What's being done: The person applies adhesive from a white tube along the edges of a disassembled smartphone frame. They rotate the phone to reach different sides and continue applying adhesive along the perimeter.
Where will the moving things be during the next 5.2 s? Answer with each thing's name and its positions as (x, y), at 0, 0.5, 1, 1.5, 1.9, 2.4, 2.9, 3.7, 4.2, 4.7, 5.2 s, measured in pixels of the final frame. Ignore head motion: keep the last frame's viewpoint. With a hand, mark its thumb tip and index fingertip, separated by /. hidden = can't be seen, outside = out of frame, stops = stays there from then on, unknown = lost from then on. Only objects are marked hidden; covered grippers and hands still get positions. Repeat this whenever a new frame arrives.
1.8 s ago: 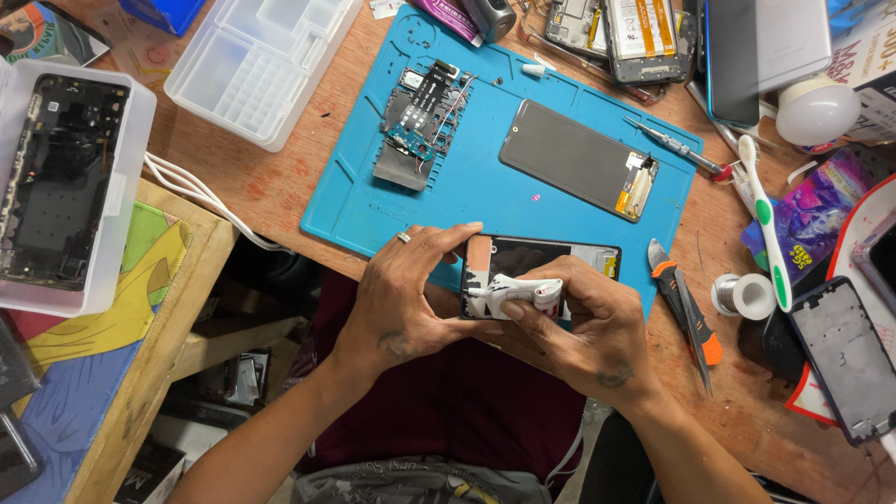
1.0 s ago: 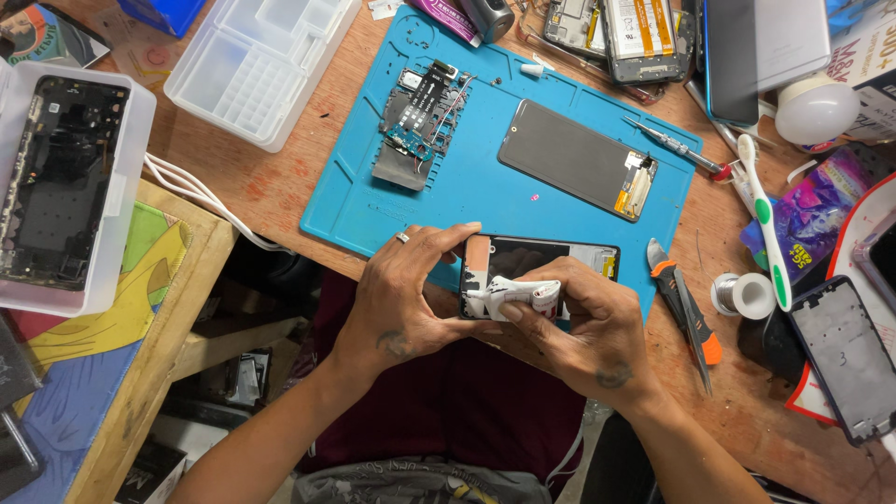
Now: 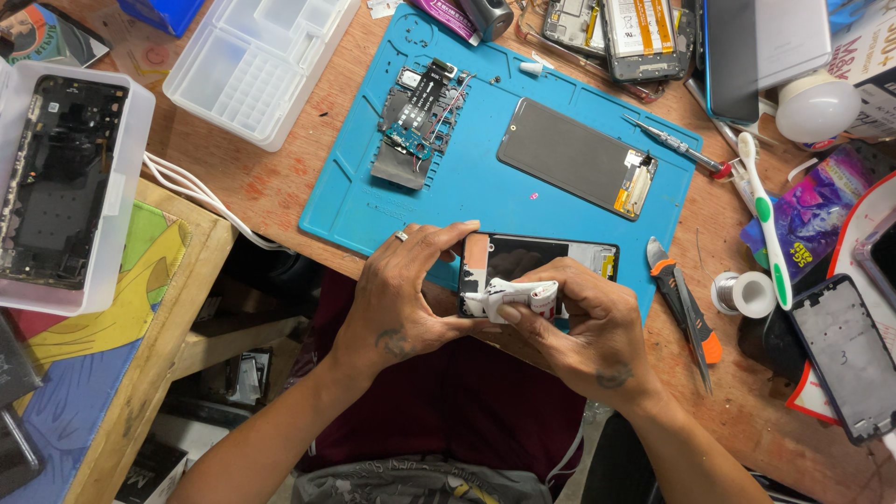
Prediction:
disassembled smartphone frame: (538, 279) (539, 279) (537, 279) (537, 279) (539, 278) (540, 276) (540, 275) (534, 272) (461, 260) (465, 239) (468, 250)
white adhesive tube: (518, 298) (519, 303) (516, 304) (516, 305) (525, 301) (588, 271) (595, 268) (619, 263) (560, 318) (557, 282) (517, 257)
left hand: (500, 336)/(475, 227) (501, 332)/(473, 224) (502, 335)/(474, 225) (502, 336)/(474, 226) (505, 338)/(476, 226) (507, 337)/(482, 223) (507, 336)/(481, 222) (498, 301)/(491, 191) (363, 238)/(441, 170) (382, 226)/(446, 157) (387, 214)/(456, 165)
right hand: (505, 311)/(510, 295) (506, 318)/(511, 297) (505, 320)/(509, 299) (505, 320)/(510, 296) (518, 318)/(520, 302) (598, 285)/(594, 259) (615, 280)/(606, 254) (639, 282)/(631, 250) (575, 339)/(567, 310) (557, 297)/(564, 276) (495, 271)/(525, 246)

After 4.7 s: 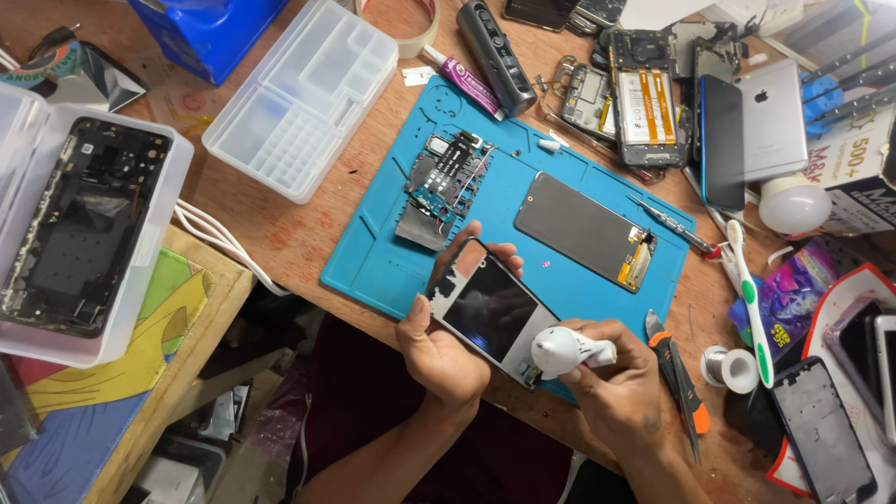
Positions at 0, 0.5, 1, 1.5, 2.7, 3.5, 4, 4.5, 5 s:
disassembled smartphone frame: (493, 312) (492, 321) (487, 313) (490, 311) (491, 310) (490, 311) (491, 311) (491, 312) (501, 330)
white adhesive tube: (568, 351) (542, 333) (506, 328) (492, 332) (491, 336) (491, 337) (489, 340) (492, 337) (572, 322)
left hand: (415, 296)/(476, 229) (416, 281)/(483, 236) (421, 280)/(483, 237) (406, 275)/(487, 236) (399, 277)/(493, 238) (398, 277)/(492, 237) (399, 277)/(492, 237) (400, 278)/(493, 239) (400, 255)/(498, 233)
right hand: (568, 367)/(575, 345) (518, 344)/(552, 325) (488, 340)/(512, 315) (476, 342)/(496, 316) (479, 350)/(492, 319) (480, 348)/(492, 319) (474, 352)/(490, 323) (474, 348)/(492, 319) (575, 346)/(577, 314)

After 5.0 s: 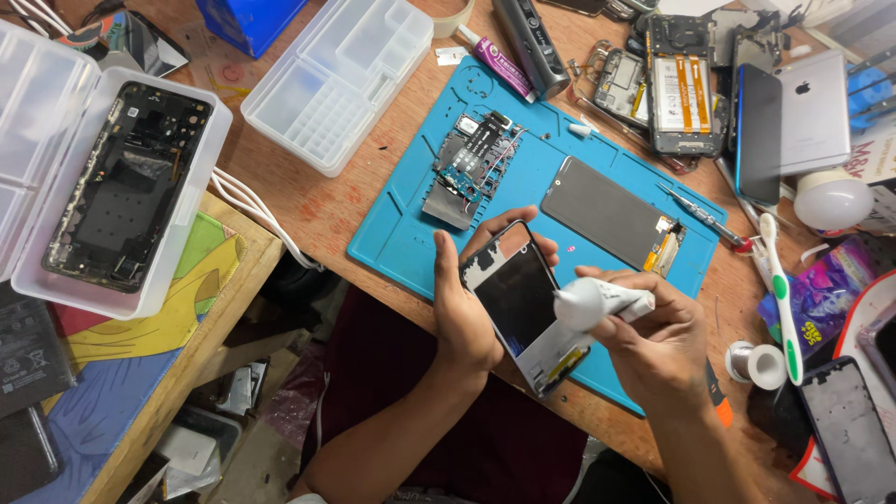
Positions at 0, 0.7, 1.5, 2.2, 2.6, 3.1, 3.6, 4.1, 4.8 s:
disassembled smartphone frame: (526, 307) (577, 337) (558, 371) stops
white adhesive tube: (599, 302) (626, 366) (649, 360) (615, 312) (605, 308) stops
left hand: (429, 227)/(528, 210) (462, 278)/(480, 287) (538, 384)/(527, 311) (531, 461)/(549, 388) (540, 459)/(549, 387) stops
right hand: (602, 325)/(604, 295) (632, 384)/(631, 358) (657, 382)/(657, 353) (595, 316)/(624, 304) (590, 314)/(609, 300) stops

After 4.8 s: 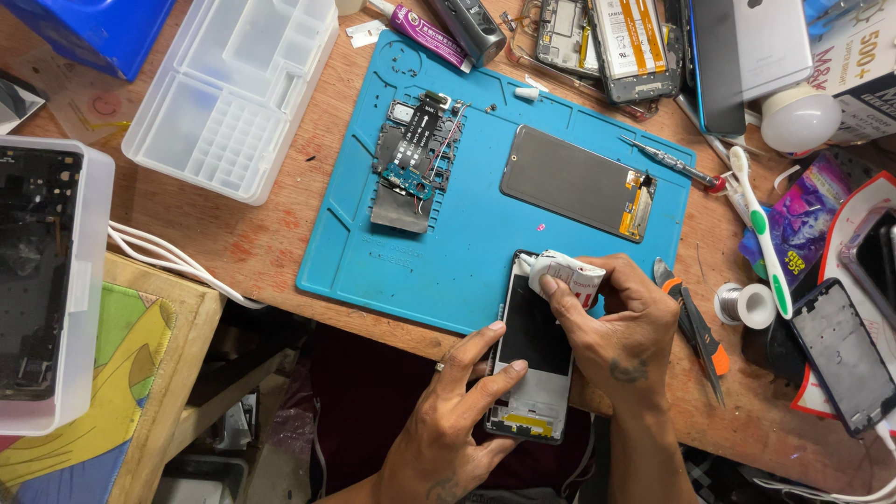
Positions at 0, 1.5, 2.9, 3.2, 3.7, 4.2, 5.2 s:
disassembled smartphone frame: (533, 347) (488, 312) (499, 298) stops
white adhesive tube: (564, 276) (581, 310) (469, 310) (466, 311) (462, 312) (463, 309) (473, 308)
left hand: (531, 442)/(526, 375) (416, 367)/(410, 301) (462, 373)/(415, 270) stops
right hand: (551, 280)/(566, 267) (571, 329)/(583, 305) (450, 332)/(468, 296) (450, 344)/(465, 295) (454, 331)/(462, 296) (464, 329)/(465, 296) (465, 331)/(475, 297)

